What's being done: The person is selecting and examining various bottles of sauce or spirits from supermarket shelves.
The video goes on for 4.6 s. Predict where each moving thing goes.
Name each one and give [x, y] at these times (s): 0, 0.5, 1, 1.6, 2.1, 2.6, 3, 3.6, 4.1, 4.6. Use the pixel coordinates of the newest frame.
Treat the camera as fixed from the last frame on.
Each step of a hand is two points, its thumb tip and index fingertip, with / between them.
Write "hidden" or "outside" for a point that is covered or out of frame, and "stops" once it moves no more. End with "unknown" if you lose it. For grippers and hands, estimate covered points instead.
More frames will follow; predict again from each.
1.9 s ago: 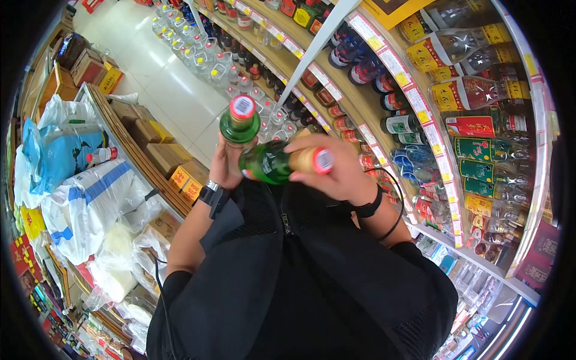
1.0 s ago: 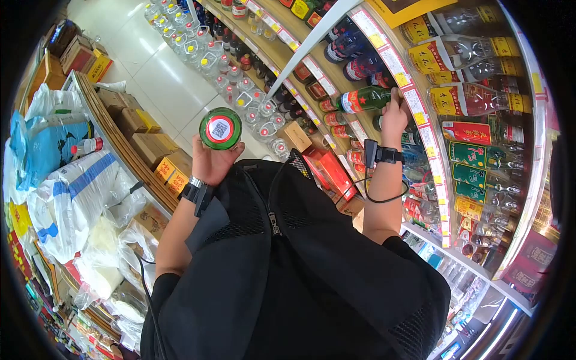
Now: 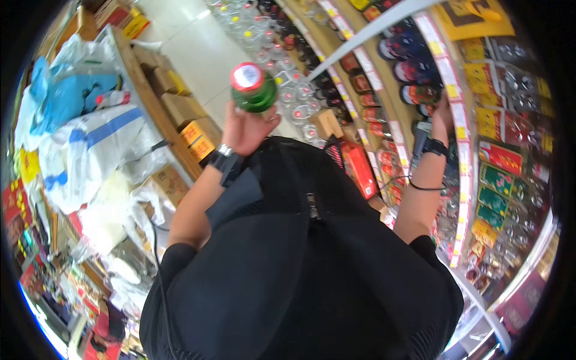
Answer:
green glass bottle with red cap and red label: [253, 88] [250, 95] [249, 97] [270, 91] [322, 101] [414, 117] [422, 115] stops
left hand: [236, 92]/[263, 85] [238, 92]/[269, 88] [237, 96]/[268, 90] [249, 95]/[275, 92] [290, 96]/[306, 99] [223, 116]/[227, 116] [208, 142]/[211, 143] [208, 145]/[209, 146] [214, 140]/[215, 142] [216, 138]/[217, 138]
right hand: [443, 87]/[440, 96] [438, 89]/[439, 98] [439, 86]/[442, 92] [404, 94]/[406, 86] [359, 97]/[360, 90] [437, 114]/[436, 119] [449, 112]/[453, 113] [445, 108]/[453, 111] [444, 110]/[448, 115] [447, 144]/[449, 147]

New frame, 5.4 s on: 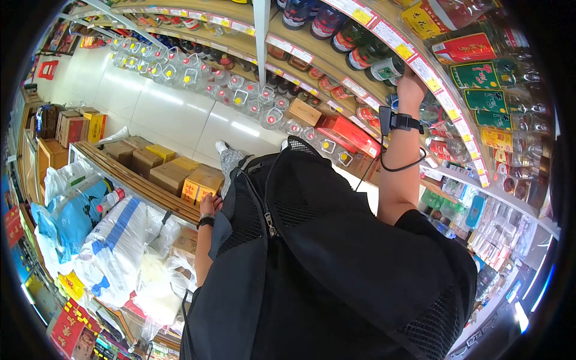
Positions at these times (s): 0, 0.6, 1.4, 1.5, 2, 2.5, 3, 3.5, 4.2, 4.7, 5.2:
left hand: [208, 190]/[210, 189] [209, 188]/[211, 189] [208, 191]/[210, 189] [208, 191]/[211, 189] [208, 190]/[210, 190] [207, 188]/[209, 188] [201, 188]/[204, 188] [171, 184]/[173, 183] [152, 183]/[156, 182] [126, 164]/[129, 163] [104, 141]/[107, 140]
right hand: [407, 58]/[416, 55] [393, 64]/[401, 67] [356, 58]/[361, 73] [356, 58]/[361, 72] [370, 72]/[380, 86] [375, 69]/[387, 79] [352, 94]/[354, 97] [299, 144]/[296, 145] [248, 113]/[248, 115] [193, 58]/[194, 63] [177, 78]/[178, 85]

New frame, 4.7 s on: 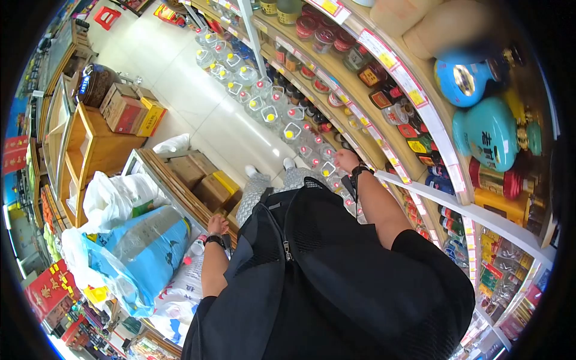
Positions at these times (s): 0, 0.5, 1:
left hand: [218, 214]/[219, 211] [190, 175]/[192, 173] [163, 149]/[165, 148]
right hand: [336, 154]/[334, 157] [309, 159]/[307, 167] [270, 123]/[269, 128]

